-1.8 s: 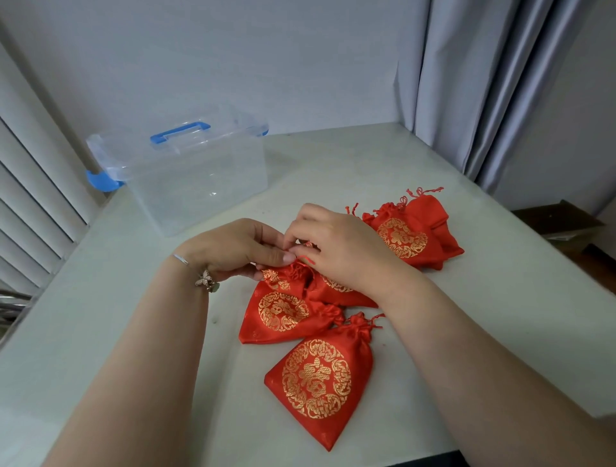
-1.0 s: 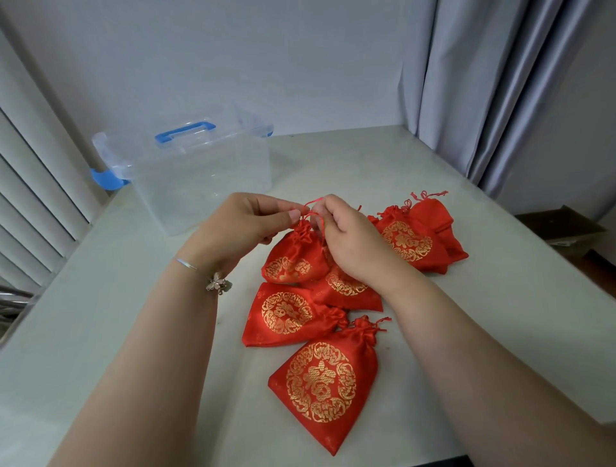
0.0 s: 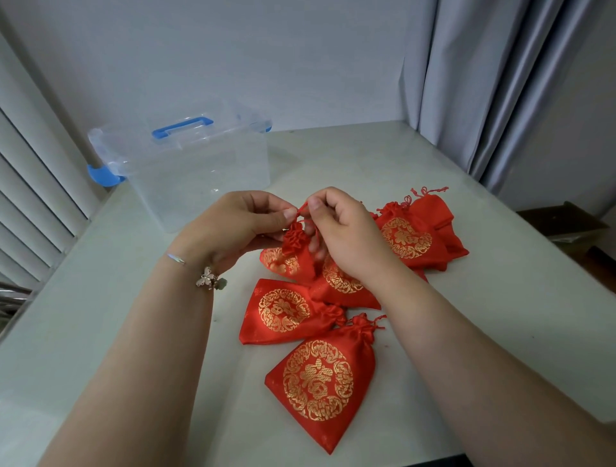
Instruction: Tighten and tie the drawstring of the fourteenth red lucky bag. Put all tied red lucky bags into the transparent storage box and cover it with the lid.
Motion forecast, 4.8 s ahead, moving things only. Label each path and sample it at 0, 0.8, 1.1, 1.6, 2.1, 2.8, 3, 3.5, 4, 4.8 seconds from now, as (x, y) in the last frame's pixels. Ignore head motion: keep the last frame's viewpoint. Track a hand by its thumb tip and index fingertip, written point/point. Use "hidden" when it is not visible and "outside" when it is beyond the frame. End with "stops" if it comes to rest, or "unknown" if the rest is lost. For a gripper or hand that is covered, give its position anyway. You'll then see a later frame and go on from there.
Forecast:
red lucky bag: (289, 255) (301, 250) (309, 246) (314, 248) (312, 250) (310, 248) (300, 234) (304, 229) (335, 195) (322, 158)
transparent storage box: (197, 179) (197, 179) (197, 179) (197, 179) (197, 179) (197, 179) (197, 179) (204, 169) (248, 174) (266, 184)
transparent lid with blue handle: (181, 131) (181, 131) (181, 131) (181, 131) (181, 131) (181, 131) (181, 131) (180, 127) (234, 125) (179, 32)
left hand: (297, 220)/(297, 219) (301, 221)/(305, 216) (298, 216)/(307, 208) (306, 210)/(318, 204) (314, 217)/(316, 213) (306, 209)/(308, 211) (290, 194)/(291, 197) (217, 160)/(199, 128) (241, 156)/(238, 140) (194, 111)/(181, 90)
right hand: (309, 198)/(303, 213) (311, 211)/(297, 218) (311, 210)/(310, 223) (322, 218)/(321, 216) (324, 226)/(325, 225) (321, 216)/(333, 218) (311, 187)/(310, 196) (313, 208)/(314, 209) (353, 173)/(351, 177) (338, 134)/(337, 129)

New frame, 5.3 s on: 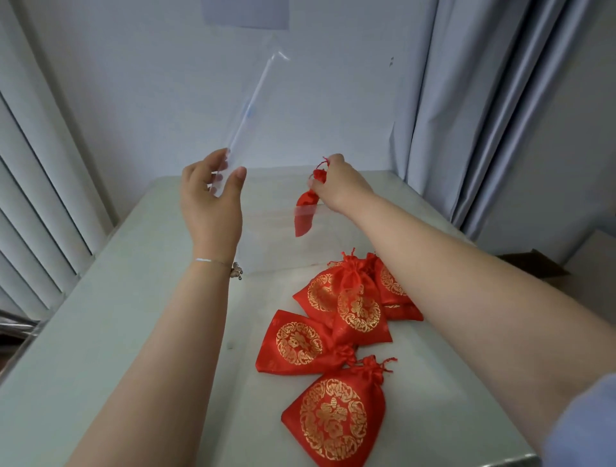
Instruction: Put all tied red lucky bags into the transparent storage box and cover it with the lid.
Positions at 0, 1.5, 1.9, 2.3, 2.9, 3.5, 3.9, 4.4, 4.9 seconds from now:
red lucky bag: (308, 206) (313, 237) (313, 237) (313, 237) (313, 237) (313, 237) hidden hidden hidden
transparent lid with blue handle: (248, 117) (246, 112) (242, 111) (252, 117) (261, 119) (252, 115) (249, 114) (264, 121) (281, 157)
bunch of red lucky bags: (346, 302) (310, 154) (264, 243) stops
bunch of red lucky bags: (392, 288) (392, 288) (392, 288) (392, 288) (403, 290) (359, 146) (307, 220) stops
small red lucky bag: hidden hidden hidden hidden hidden (395, 282) (395, 282) (406, 286) (355, 349)
left hand: (240, 170)/(229, 152) (242, 168)/(230, 150) (240, 166)/(228, 149) (243, 169)/(232, 148) (247, 170)/(238, 150) (245, 169)/(235, 149) (245, 168)/(232, 145) (252, 174)/(247, 147) (269, 190)/(268, 168)
right hand: (313, 180)/(328, 169) (303, 145)/(316, 136) (268, 181)/(287, 173) (358, 222)/(379, 230) (392, 291)/(386, 257) (357, 147)/(342, 125) (279, 180)/(300, 151) (370, 279)/(394, 253) (336, 371)/(296, 335)

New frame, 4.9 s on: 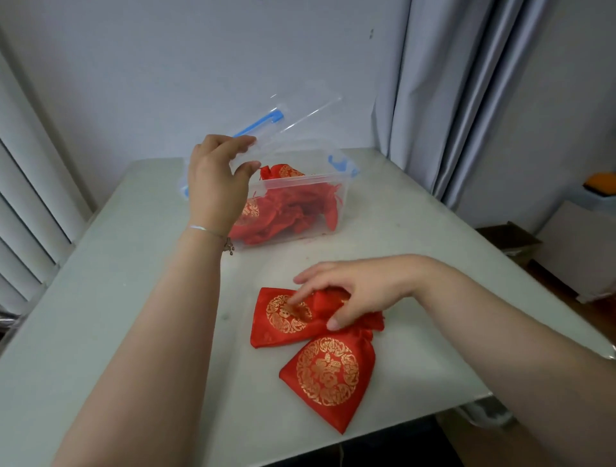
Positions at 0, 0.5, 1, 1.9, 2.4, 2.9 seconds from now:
transparent lid with blue handle: (267, 125) (263, 119) (250, 97) (275, 160) stops
small red lucky bag: (346, 306) (329, 214) hidden hidden hidden hidden
pair of red lucky bags: (316, 347) (319, 243) (244, 158) (244, 178) stops
left hand: (255, 162)/(254, 140) (251, 162)/(249, 139) (231, 144)/(225, 116) (205, 167)/(209, 179) (205, 167)/(209, 166) (208, 177)/(208, 174)
right hand: (330, 330)/(290, 300) (322, 236)/(320, 226) (234, 174)/(244, 140) (331, 161)/(331, 144) (338, 159)/(333, 146) (339, 162)/(340, 160)

